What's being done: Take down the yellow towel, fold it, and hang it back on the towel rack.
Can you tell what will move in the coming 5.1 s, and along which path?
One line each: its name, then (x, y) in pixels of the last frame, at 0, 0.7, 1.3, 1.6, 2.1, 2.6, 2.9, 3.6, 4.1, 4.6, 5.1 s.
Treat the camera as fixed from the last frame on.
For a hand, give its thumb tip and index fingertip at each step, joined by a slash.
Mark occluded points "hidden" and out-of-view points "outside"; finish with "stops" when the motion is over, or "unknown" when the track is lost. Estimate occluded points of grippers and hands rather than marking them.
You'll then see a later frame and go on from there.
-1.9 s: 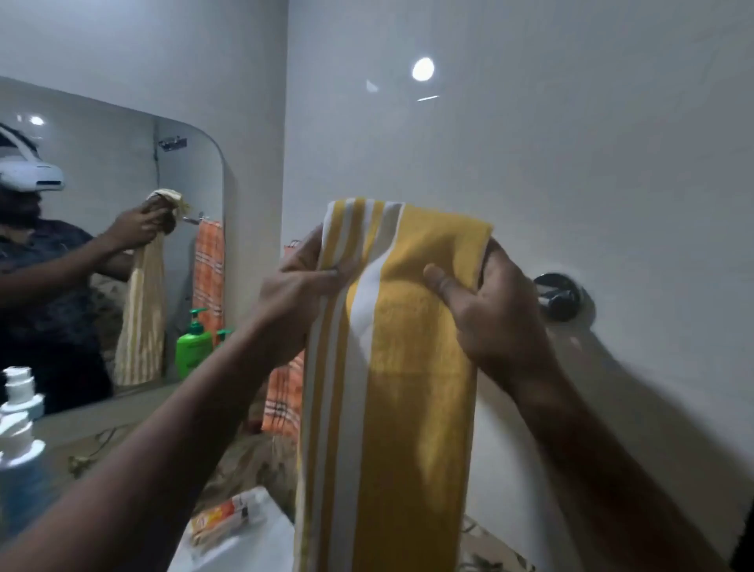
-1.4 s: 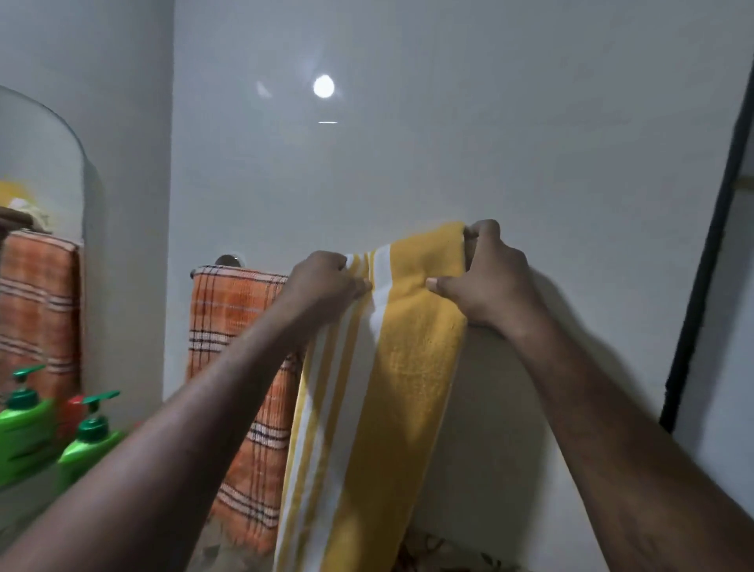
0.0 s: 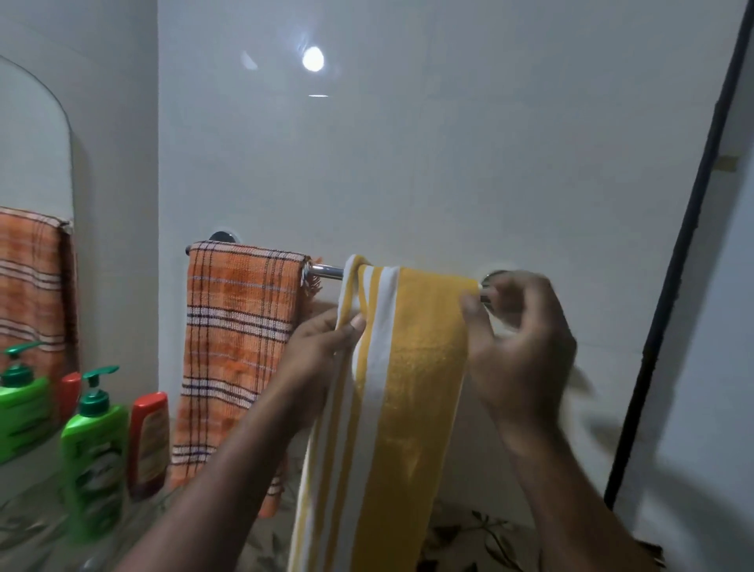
yellow towel with white stripes: (383, 413) (367, 422) (390, 409) (370, 390) (382, 414) (390, 422) (392, 401) (384, 387) (383, 382) (384, 371) (387, 363)
left hand: (361, 322)/(377, 322) (348, 263)/(346, 281) (350, 310)/(357, 318) (365, 244)/(359, 255) (367, 265)/(337, 243) (353, 343)/(363, 344) (357, 272)/(369, 267) (353, 306)/(317, 282) (340, 408)/(342, 404) (349, 461)/(345, 429) (346, 462)/(340, 451)
right hand: (460, 295)/(489, 288) (424, 345)/(388, 352) (411, 273)/(418, 274) (425, 211)/(471, 217) (468, 284)/(489, 323) (426, 331)/(422, 329) (428, 259)/(426, 263) (437, 282)/(477, 273) (393, 418)/(410, 410) (381, 460)/(406, 442) (388, 477)/(417, 485)

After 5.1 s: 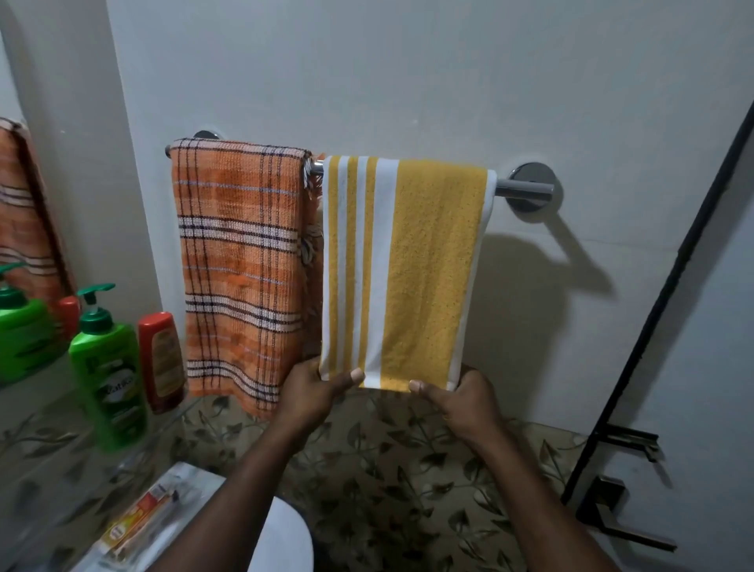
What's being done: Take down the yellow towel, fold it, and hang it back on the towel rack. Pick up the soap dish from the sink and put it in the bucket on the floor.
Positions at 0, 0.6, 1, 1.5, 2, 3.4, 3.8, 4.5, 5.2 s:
yellow towel with white stripes: (401, 274) (398, 273) (398, 273) (399, 275) (365, 345) (365, 345) (365, 345) (365, 345) hidden
clear soap dish with orange soap packet: (139, 521) (139, 521) (139, 521) (139, 521) (139, 521) (139, 521) (139, 521) (142, 506) (157, 515)
left hand: (362, 371)/(354, 362) (367, 373)/(357, 364) (356, 381)/(351, 370) (359, 375)/(344, 361) (361, 431)/(348, 414) outside outside (142, 547)/(98, 519) (156, 554)/(121, 543)
right hand: (404, 382)/(431, 390) (408, 383)/(434, 401) (406, 390)/(427, 405) (411, 386)/(439, 413) (394, 438)/(405, 446) outside outside/(187, 557) (160, 515)/(159, 467) (183, 510)/(170, 473)

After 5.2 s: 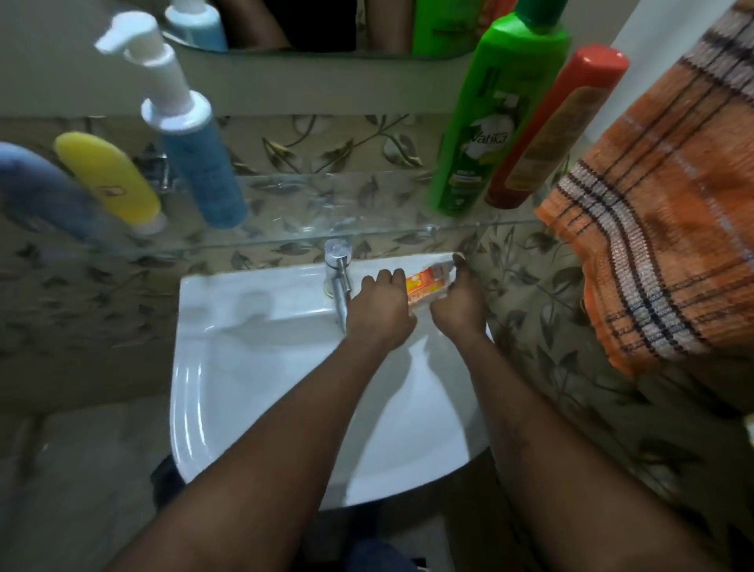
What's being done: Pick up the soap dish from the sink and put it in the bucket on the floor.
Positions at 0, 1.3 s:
clear soap dish with orange soap packet: (424, 285) (161, 514)
left hand: (405, 311)/(394, 279) (156, 544)/(139, 518)
right hand: (440, 299)/(454, 260) (173, 528)/(171, 492)

